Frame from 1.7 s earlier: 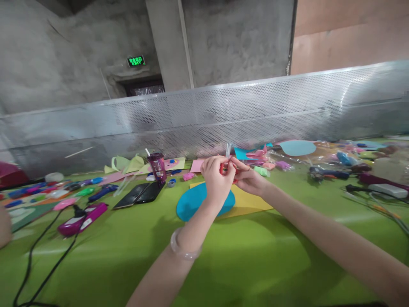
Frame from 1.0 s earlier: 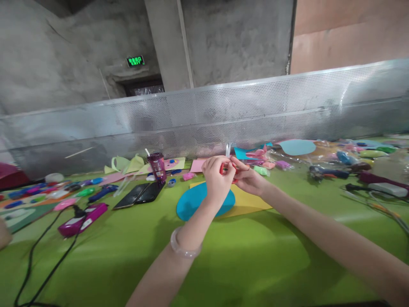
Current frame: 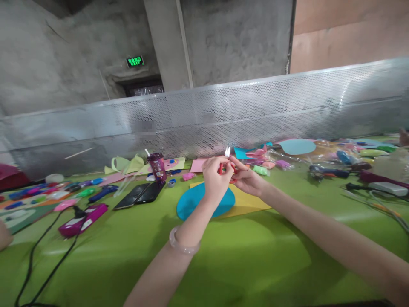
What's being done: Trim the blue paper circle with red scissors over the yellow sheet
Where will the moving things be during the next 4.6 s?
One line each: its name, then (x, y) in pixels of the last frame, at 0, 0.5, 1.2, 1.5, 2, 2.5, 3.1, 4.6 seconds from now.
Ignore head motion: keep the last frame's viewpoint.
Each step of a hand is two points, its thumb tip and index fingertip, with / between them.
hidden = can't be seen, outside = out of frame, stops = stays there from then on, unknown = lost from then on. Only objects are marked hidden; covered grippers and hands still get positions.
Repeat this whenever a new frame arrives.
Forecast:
red-handled scissors: (226, 163) (226, 163) (226, 164) (225, 164) (228, 168) (222, 176) (220, 179) (232, 164)
left hand: (229, 164)/(231, 164) (229, 164)/(231, 164) (229, 165)/(231, 165) (227, 163)/(229, 162) (225, 158)/(228, 158) (225, 167)/(227, 163) (224, 166)/(225, 162) (223, 159)/(222, 159)
right hand: (234, 178)/(231, 157) (234, 177)/(229, 157) (233, 177)/(229, 157) (232, 178)/(227, 155) (234, 177)/(228, 153) (233, 183)/(222, 165) (233, 187)/(220, 165) (229, 171)/(223, 166)

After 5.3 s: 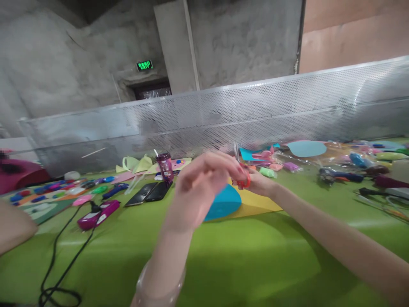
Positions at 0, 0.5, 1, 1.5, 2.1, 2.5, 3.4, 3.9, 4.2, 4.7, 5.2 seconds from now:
blue paper circle: (216, 202) (216, 202) (213, 202) (212, 185) (210, 173) (207, 180) stops
left hand: (221, 173)/(232, 169) (212, 182)/(211, 177) (203, 198)/(199, 189) (204, 182)/(204, 178) (196, 169)/(196, 170) (192, 164)/(192, 168) (193, 164)/(193, 169) (193, 165)/(193, 169) (194, 165)/(193, 170) (193, 165)/(191, 171) (193, 165)/(190, 172)

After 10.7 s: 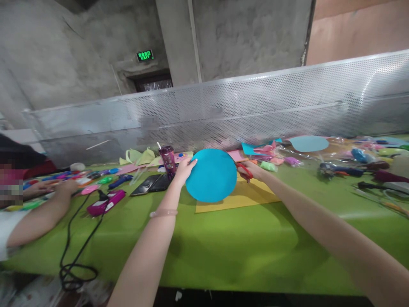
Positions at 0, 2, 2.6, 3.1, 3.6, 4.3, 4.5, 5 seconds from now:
red-handled scissors: (241, 168) (244, 159) (243, 166) (243, 167) stops
blue paper circle: hidden (220, 179) (213, 175) (213, 175) (212, 175) (211, 176) (211, 177) (211, 180)
right hand: (236, 170)/(238, 172) (236, 163)/(242, 166) (242, 169)/(240, 168) (242, 170)/(240, 170) (241, 171)/(242, 171) (239, 171)/(243, 173) (240, 171)/(243, 172) (240, 173)/(246, 172)

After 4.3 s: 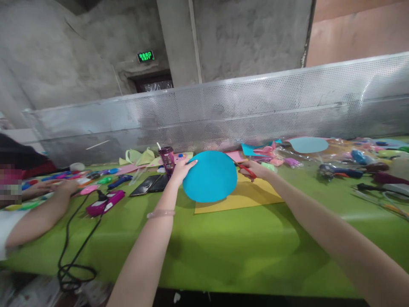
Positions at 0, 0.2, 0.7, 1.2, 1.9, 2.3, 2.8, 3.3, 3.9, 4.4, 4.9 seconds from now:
blue paper circle: (210, 177) (210, 178) (211, 180) (211, 180) (211, 179) (211, 182) (212, 191) stops
left hand: (198, 160)/(197, 162) (198, 161)/(197, 162) (200, 162)/(200, 162) (200, 162)/(200, 162) (199, 162)/(200, 162) (202, 164)/(201, 165) (206, 170)/(206, 171) stops
right hand: (239, 172)/(242, 174) (239, 172)/(242, 172) (239, 174)/(246, 173) (240, 174)/(246, 175) (240, 174)/(245, 174) (240, 171)/(244, 172) (240, 178)/(242, 179) stops

